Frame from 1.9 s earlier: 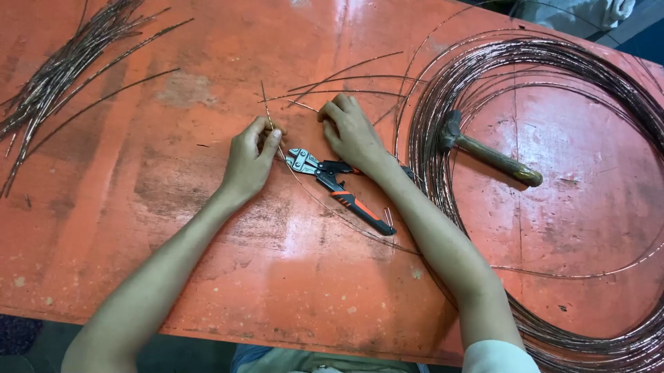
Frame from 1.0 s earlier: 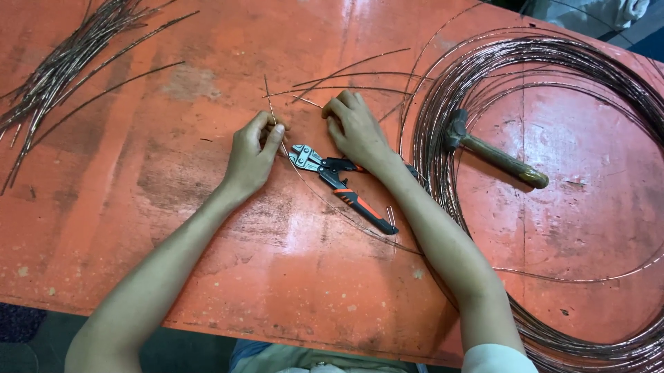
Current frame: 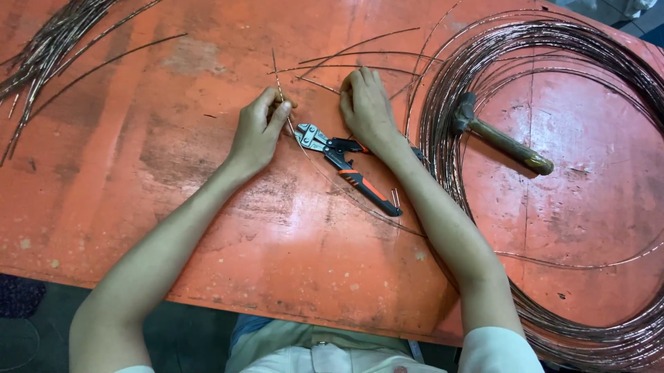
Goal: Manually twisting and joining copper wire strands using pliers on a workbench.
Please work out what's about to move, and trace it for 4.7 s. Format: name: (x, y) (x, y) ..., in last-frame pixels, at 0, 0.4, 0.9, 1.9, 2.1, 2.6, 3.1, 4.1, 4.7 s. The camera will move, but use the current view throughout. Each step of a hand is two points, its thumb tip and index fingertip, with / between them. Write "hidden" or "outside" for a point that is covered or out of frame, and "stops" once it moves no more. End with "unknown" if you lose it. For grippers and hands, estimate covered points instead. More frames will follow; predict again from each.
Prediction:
long copper wire strand leading off the coil: (315, 165) (315, 169) (315, 169) (302, 164) (293, 159) (278, 154) (309, 175) (304, 161) (301, 159)
short copper wire piece: (334, 91) (334, 91) (334, 91) (334, 91) (334, 91) (334, 91) (348, 106) (287, 99) (278, 98)
left hand: (287, 102)/(292, 107) (289, 103)/(290, 112) (287, 103)/(289, 111) (260, 91)/(272, 93) (241, 85)/(256, 79) (247, 84)/(254, 72) (263, 95)/(266, 73) (261, 91)/(260, 71) (263, 91)/(270, 87)
right hand: (345, 94)/(347, 89) (331, 93)/(334, 91) (331, 92)/(328, 88) (312, 141)/(313, 134) (300, 183)/(306, 169) (283, 167)/(280, 170) (347, 106)/(345, 95) (278, 62)/(274, 68) (269, 65)/(267, 68)

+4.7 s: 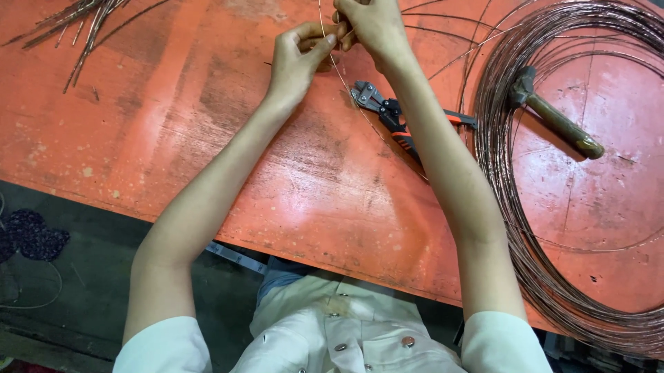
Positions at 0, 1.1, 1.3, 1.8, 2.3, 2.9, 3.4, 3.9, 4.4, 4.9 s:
short copper wire piece: (341, 47) (337, 57) (335, 56) (330, 54) (328, 50) (327, 54) (328, 60) (328, 53) stops
left hand: (335, 34)/(340, 32) (337, 36)/(335, 43) (337, 36)/(333, 48) (334, 34)/(337, 47) (331, 37)/(334, 52) (332, 38)/(333, 53) (331, 40)/(336, 52) (334, 43)/(337, 55) stops
right hand: (342, 8)/(340, 10) (337, 17)/(339, 21) (331, 13)/(347, 19) (333, 17)/(338, 19) (323, 15)/(328, 25) (322, 19)/(325, 24) (324, 21)/(328, 27) (327, 29)/(331, 34) (332, 37)/(334, 38) (336, 41)/(338, 40)

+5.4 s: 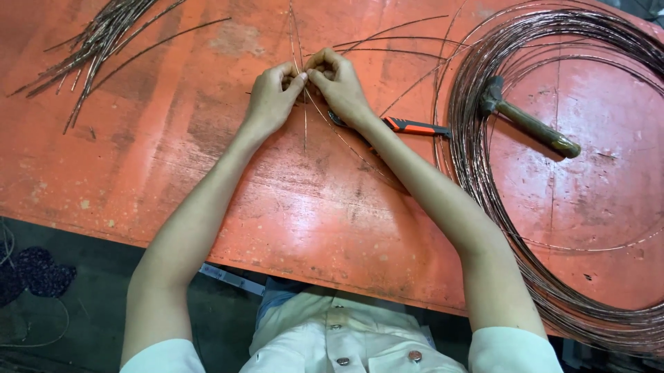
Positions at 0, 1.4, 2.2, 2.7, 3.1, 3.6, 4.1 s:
short copper wire piece: (304, 79) (301, 69) (302, 63) (304, 58) (303, 58) (302, 60) (296, 60)
left hand: (305, 74)/(298, 90) (304, 70)/(295, 84) (305, 63)/(309, 77) (308, 64)/(310, 78) (307, 66)/(309, 80) (304, 68)/(307, 81) (300, 63)/(304, 76)
right hand: (309, 72)/(307, 69) (310, 64)/(302, 66) (298, 55)/(299, 54) (299, 57)/(301, 55) (300, 58)/(300, 55) (300, 59)/(300, 54) (294, 53)/(295, 49)

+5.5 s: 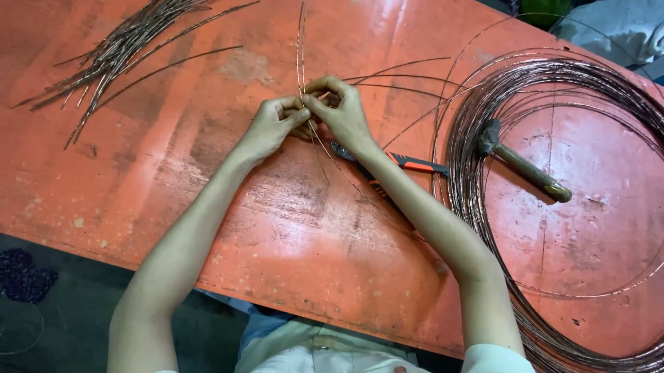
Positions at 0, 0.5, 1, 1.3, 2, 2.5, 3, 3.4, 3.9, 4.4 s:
orange and black wire cutters: (378, 172) (378, 172) (378, 172) (381, 173) (385, 171) (392, 154) (391, 171) (391, 170) (382, 168) (375, 176)
long copper wire strand leading off the coil: (342, 169) (342, 169) (350, 178) (357, 188) (361, 195) (358, 200) (353, 208) (366, 207) (349, 205) (338, 216)
short copper wire piece: (306, 99) (304, 102) (308, 119) (306, 123) (306, 128) (304, 135) (299, 143) (308, 143) (304, 137) (296, 136)
left hand: (315, 108)/(313, 114) (315, 112)/(310, 116) (311, 111)/(306, 113) (308, 107)/(305, 110) (302, 105)/(307, 106) (301, 106)/(301, 111) (300, 105)/(300, 119) (293, 105)/(301, 110) (300, 103)/(300, 92) (301, 107)/(307, 110)
right hand: (302, 100)/(303, 90) (302, 106)/(302, 97) (328, 133)/(328, 122) (379, 207)/(397, 157) (372, 197)/(400, 158) (406, 167)/(407, 141) (426, 179)/(411, 165) (417, 175)/(411, 153) (408, 171)/(399, 153) (402, 180)/(391, 159)

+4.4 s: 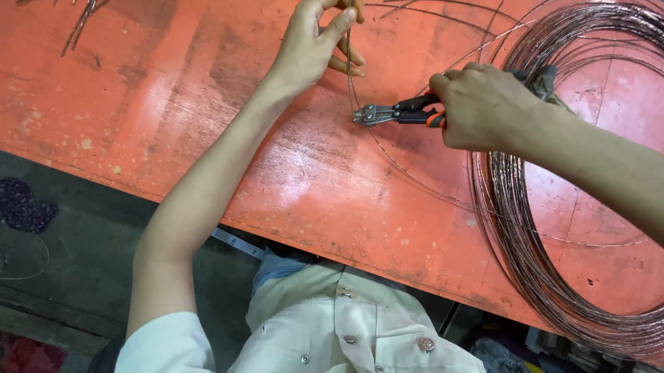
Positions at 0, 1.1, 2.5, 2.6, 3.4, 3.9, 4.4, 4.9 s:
orange and black wire cutters: (423, 112) (430, 121) (435, 102) stops
long copper wire strand leading off the coil: (384, 153) (386, 147) (352, 81) (356, 81) (363, 114) (370, 136) (315, 129) (358, 146)
short copper wire piece: (348, 50) (349, 54) outside outside (417, 33) (385, 17) stops
left hand: (358, 9)/(363, 17) (347, 11)/(352, 22) (357, 22)/(358, 24) (360, 20)/(362, 24) (356, 21)/(361, 31) (363, 19)/(373, 18) outside outside/(434, 5)
right hand: (454, 120)/(441, 95) (444, 138)/(444, 111) (351, 83)/(356, 82) (353, 83)/(359, 79) (375, 64)/(378, 60) (417, 46)/(418, 35) (405, 74)/(405, 66) (423, 27)/outside

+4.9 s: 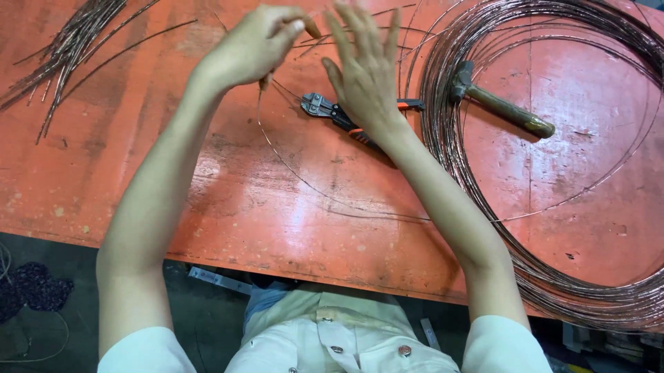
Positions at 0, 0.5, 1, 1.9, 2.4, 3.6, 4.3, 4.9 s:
long copper wire strand leading off the coil: (285, 166) (306, 169) (353, 158) (241, 182) (274, 178) (289, 189) stops
left hand: (302, 24)/(314, 40) (334, 75)/(348, 73) (332, 130)/(352, 133) (220, 83)/(225, 102) (239, 70)/(255, 72) (262, 81)/(263, 81) (266, 83)/(264, 83) (263, 78)/(263, 79)
right hand: (319, 58)/(327, 13) (358, 62)/(379, 66) (404, 26)/(423, 44) (353, 51)/(370, 67) (384, 40)/(392, 42) (374, 164)/(374, 94) (354, 181)/(343, 111) (378, 137)/(382, 130)

